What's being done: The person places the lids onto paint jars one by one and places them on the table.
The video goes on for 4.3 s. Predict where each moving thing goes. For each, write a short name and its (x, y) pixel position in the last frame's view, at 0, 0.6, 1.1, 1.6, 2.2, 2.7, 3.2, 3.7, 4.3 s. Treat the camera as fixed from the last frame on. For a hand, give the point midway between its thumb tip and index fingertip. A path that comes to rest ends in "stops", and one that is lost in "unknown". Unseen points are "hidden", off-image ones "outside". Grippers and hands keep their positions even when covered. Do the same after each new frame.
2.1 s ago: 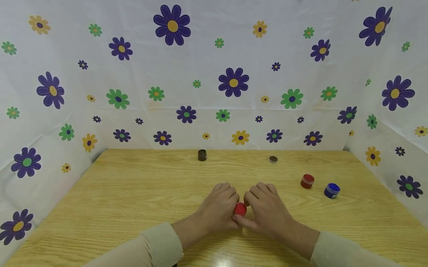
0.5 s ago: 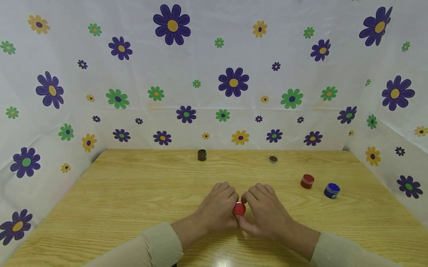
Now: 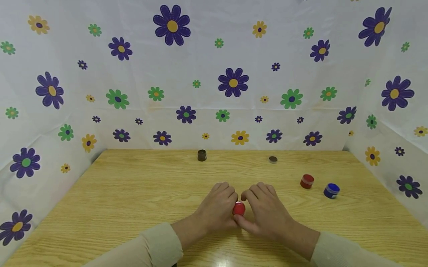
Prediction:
bright red paint jar: (237, 210) (237, 210) (238, 210) (238, 211) (238, 211) (237, 210) (234, 207) (230, 201) (229, 201)
bright red lid: (239, 208) (239, 208) (239, 208) (239, 209) (240, 211) (239, 209) (235, 204) (232, 199) (232, 200)
left hand: (228, 208) (229, 208) (229, 208) (229, 209) (228, 209) (228, 208) (226, 205) (222, 201) (222, 201)
right hand: (231, 204) (232, 204) (233, 205) (233, 206) (234, 208) (231, 205) (235, 200) (234, 193) (223, 198)

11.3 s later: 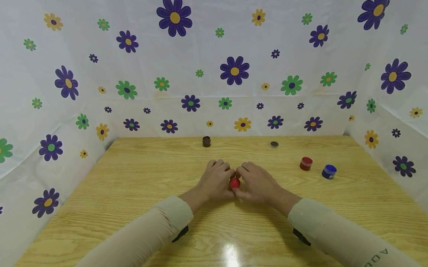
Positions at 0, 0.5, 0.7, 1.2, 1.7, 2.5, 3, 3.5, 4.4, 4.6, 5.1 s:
bright red paint jar: (233, 184) (233, 183) (233, 183) (234, 183) (234, 184) (234, 183) (235, 184) (235, 184) (234, 185) (234, 185) (247, 184)
bright red lid: (235, 182) (235, 182) (235, 182) (235, 182) (234, 183) (235, 182) (236, 183) (236, 182) (235, 183) (235, 183) (247, 180)
right hand: (229, 180) (228, 180) (227, 179) (229, 180) (228, 180) (229, 180) (229, 182) (228, 179) (229, 182) (228, 183) (240, 180)

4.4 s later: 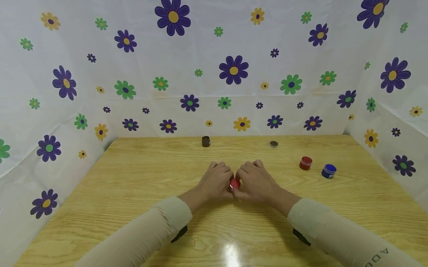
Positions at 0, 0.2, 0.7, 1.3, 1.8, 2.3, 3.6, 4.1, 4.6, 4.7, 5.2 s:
bright red paint jar: (233, 185) (234, 186) (246, 183) (268, 170) (284, 158) hidden hidden (284, 160) stops
bright red lid: (235, 183) (234, 183) (247, 180) (268, 166) (284, 154) hidden hidden (285, 156) stops
dark brown paint jar: (206, 141) (206, 141) (206, 141) (206, 141) (206, 141) (206, 141) (201, 164) (220, 183) (232, 183) stops
dark brown lid: (274, 144) (274, 144) (274, 144) (274, 144) (274, 144) (273, 143) (273, 154) (257, 179) (248, 181) (246, 181) (244, 179)
left hand: (226, 185) (226, 186) (223, 183) (214, 172) (205, 162) (200, 151) (196, 168) (214, 184) (225, 184) stops
right hand: (228, 182) (227, 183) (239, 180) (260, 167) (275, 154) (266, 149) (263, 156) (248, 179) (239, 181) (237, 180) (235, 177)

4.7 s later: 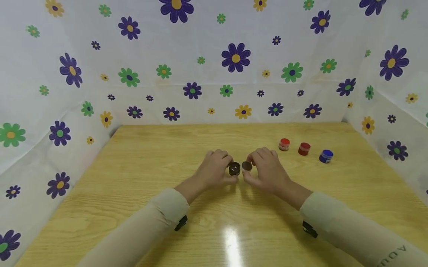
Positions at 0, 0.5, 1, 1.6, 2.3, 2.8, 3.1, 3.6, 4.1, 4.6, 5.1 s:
dark brown lid: (247, 166) (245, 164) (243, 165) (236, 165) stops
right hand: (239, 165) (237, 163) (235, 163) (229, 163) (229, 164) (231, 165) (231, 168) (230, 164) (231, 165) stops

